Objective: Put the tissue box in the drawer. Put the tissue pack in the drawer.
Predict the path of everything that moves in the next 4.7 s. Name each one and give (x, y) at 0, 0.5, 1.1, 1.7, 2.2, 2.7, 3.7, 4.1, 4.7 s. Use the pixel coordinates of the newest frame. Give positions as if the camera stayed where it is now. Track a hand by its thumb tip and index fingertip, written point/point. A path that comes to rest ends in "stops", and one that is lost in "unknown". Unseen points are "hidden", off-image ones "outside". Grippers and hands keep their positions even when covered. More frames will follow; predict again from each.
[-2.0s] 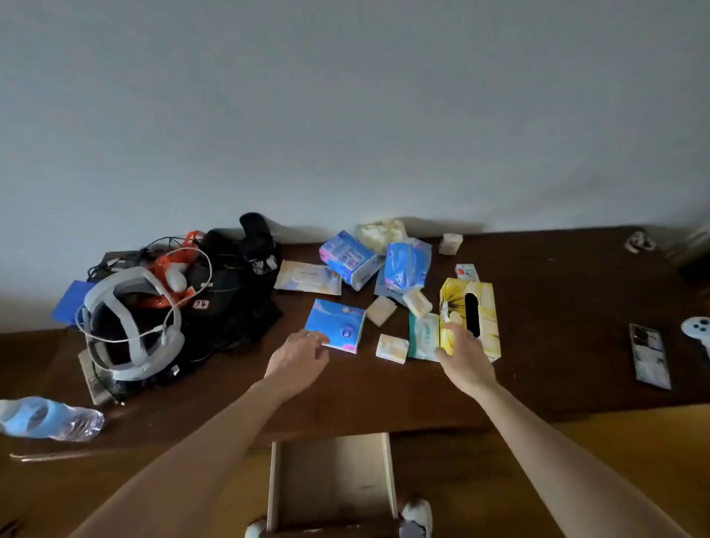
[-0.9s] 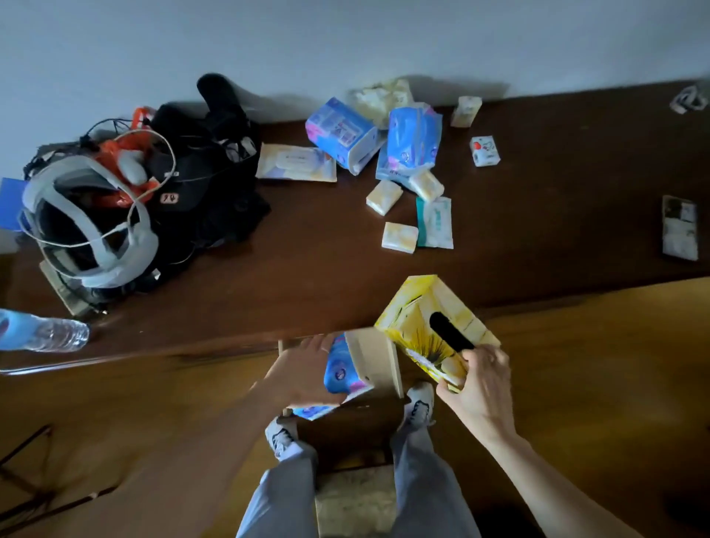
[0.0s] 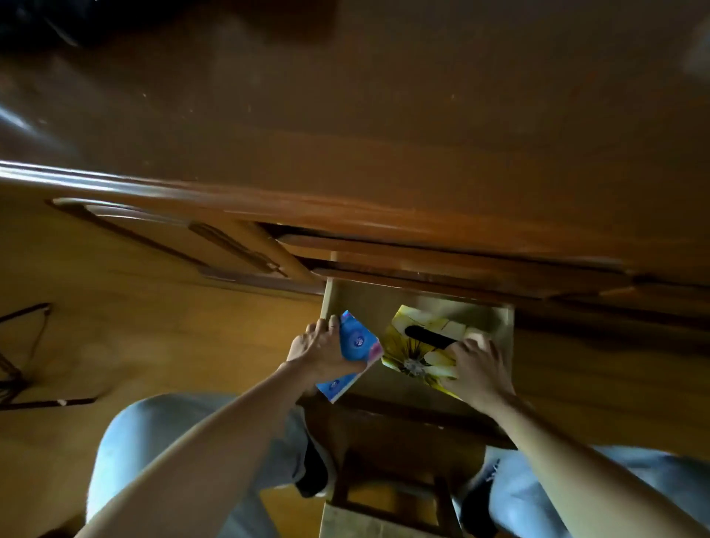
yellow floral tissue box: (425, 348) (420, 367) (376, 366) (342, 386) (352, 368) (349, 357) outside stops
blue soft tissue pack: (349, 353) (348, 354) (289, 345) (316, 349) (430, 372) (392, 376) hidden hidden hidden
left hand: (373, 361)/(336, 316) (367, 354)/(329, 326) (304, 335)/(265, 326) (326, 336)/(292, 323) (359, 373)/(356, 353) (352, 382)/(346, 367) (537, 219)/(564, 189) (544, 4)/outside outside
right hand: (436, 376)/(445, 352) (418, 391)/(439, 374) (370, 389)/(382, 394) (345, 359)/(345, 346) (424, 375)/(459, 357) (388, 375)/(401, 341) outside outside outside

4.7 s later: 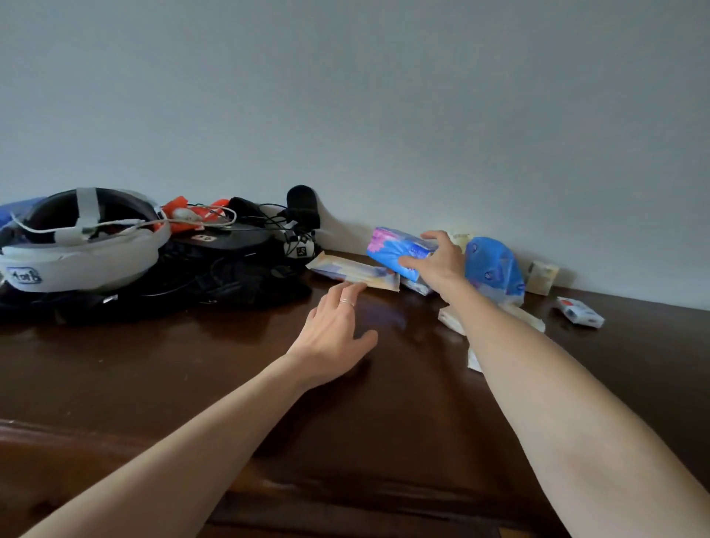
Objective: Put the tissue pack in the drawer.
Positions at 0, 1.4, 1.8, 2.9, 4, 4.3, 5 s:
blue soft tissue pack: (402, 252) outside outside outside outside outside outside
flat beige wet wipe pack: (353, 271) (432, 411) outside outside outside outside outside
left hand: (376, 334)/(364, 278) (376, 525)/(287, 491) outside outside outside outside outside
right hand: (400, 260)/(420, 239) (402, 489)/(412, 497) outside outside outside outside outside

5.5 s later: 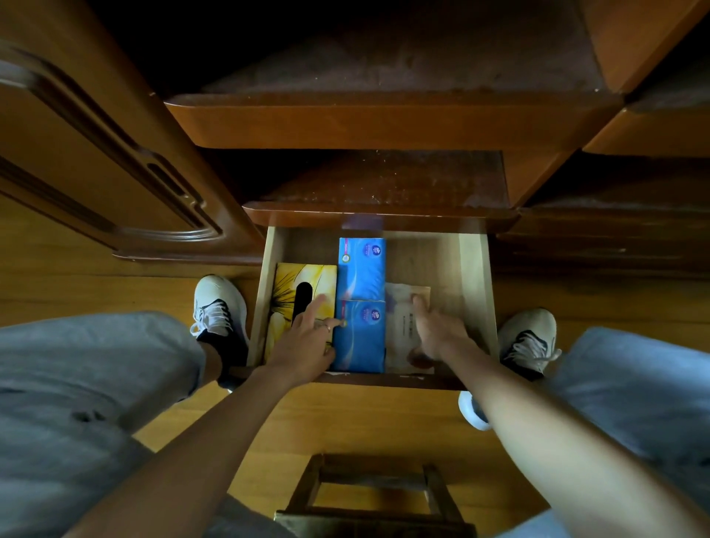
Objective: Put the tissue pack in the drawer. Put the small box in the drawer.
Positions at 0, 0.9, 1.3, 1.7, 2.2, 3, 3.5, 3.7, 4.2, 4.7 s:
cream pocket tissue packet: outside outside outside outside outside outside hidden outside (354, 268) (333, 292)
cream pocket tissue packet: outside outside outside hidden hidden hidden hidden hidden (342, 307) (319, 304)
cream pocket tissue packet: outside outside outside outside outside outside hidden hidden (276, 260) (243, 300)
small white and red box: outside outside outside outside outside outside hidden outside (303, 270) (267, 315)

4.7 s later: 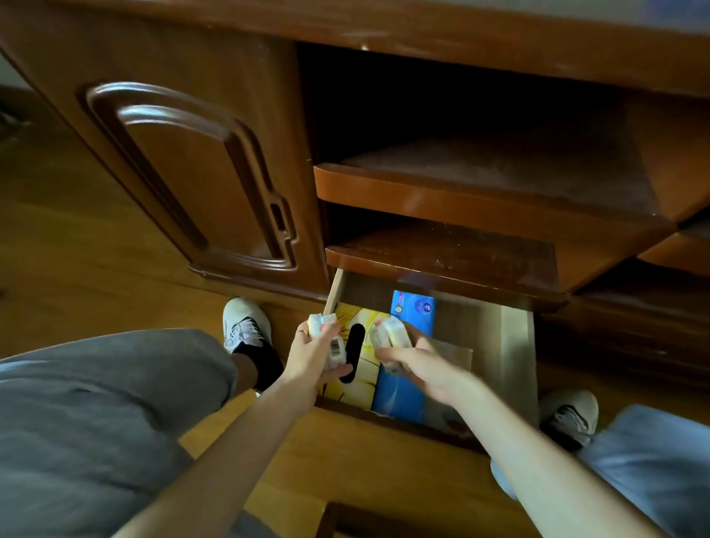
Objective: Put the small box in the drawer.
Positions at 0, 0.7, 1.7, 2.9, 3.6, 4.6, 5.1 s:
cream pocket tissue packet: (395, 336) (359, 341) hidden (353, 293) stops
cream pocket tissue packet: (317, 327) (298, 326) (300, 319) (336, 338) (382, 293) (377, 297) (376, 299)
small white and red box: (333, 345) (313, 338) (316, 325) hidden hidden hidden hidden
left hand: (340, 320)/(328, 322) (317, 320)/(301, 314) (321, 312)/(303, 305) (352, 349)/(319, 321) (336, 328)/(321, 305) (342, 332)/(333, 314) (343, 328)/(339, 314)
right hand: (372, 354)/(380, 329) (361, 352)/(377, 331) (353, 294)/(367, 300) (338, 340)/(343, 339) (393, 289)/(408, 286) (384, 299)/(392, 288) (401, 299)/(418, 291)

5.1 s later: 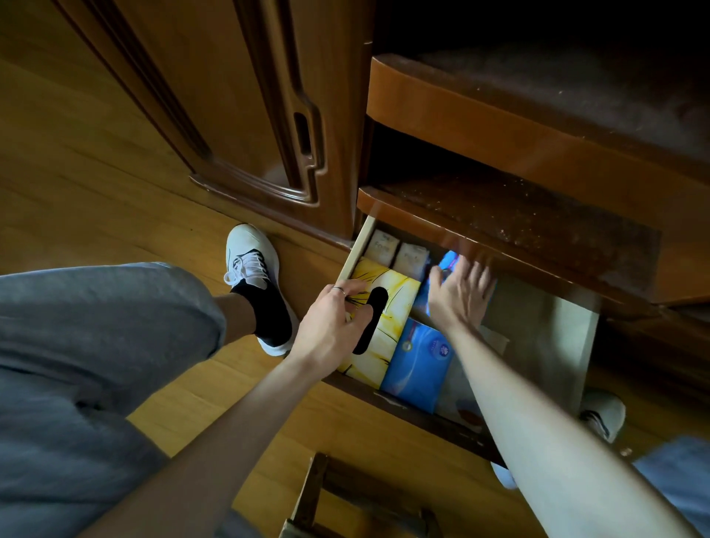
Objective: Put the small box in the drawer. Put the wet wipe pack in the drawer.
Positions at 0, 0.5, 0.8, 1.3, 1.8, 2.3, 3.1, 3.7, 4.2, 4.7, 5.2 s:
blue soft tissue pack: (439, 280) (444, 292) (444, 289) (446, 290) (456, 296) stops
left hand: (367, 300)/(363, 278) (372, 304)/(367, 283) (370, 306)/(365, 285) (378, 303)/(376, 283) (541, 295)/(567, 280) unknown
right hand: (439, 267)/(461, 259) (440, 277)/(474, 265) (441, 275)/(473, 269) (415, 270)/(425, 246) (559, 346)/(545, 321) unknown

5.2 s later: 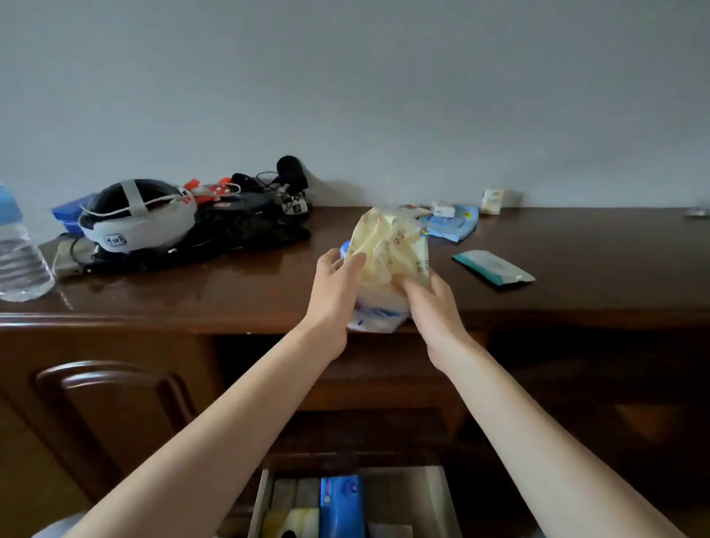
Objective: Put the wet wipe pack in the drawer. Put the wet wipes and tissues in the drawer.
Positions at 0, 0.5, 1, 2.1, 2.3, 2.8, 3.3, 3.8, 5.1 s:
crumpled blue tissue pack: (377, 313) outside outside hidden hidden hidden hidden hidden hidden
crumpled pale yellow tissue pack: (388, 253) outside outside (384, 494) (384, 495) (384, 495) hidden hidden hidden
light blue wet wipe pack: (451, 224) (451, 224) (451, 224) (451, 224) (451, 224) (451, 224) (451, 224) (443, 221) (361, 514)
flat cream and lilac wipe pack: (415, 210) (415, 210) (415, 210) (415, 210) (415, 210) (415, 210) (415, 210) (397, 211) (381, 271)
left hand: (363, 257)/(350, 251) (379, 507)/(365, 533) outside outside outside/(352, 530) (398, 314)/(408, 307) (400, 256)/(404, 246) (399, 230)/(394, 222) (346, 526)/(347, 510)
right hand: (394, 274)/(391, 263) outside outside (391, 477)/(420, 476) (398, 494)/(415, 491) (443, 391)/(436, 399) (455, 254)/(464, 237) (450, 230)/(457, 232) (439, 494)/(435, 501)

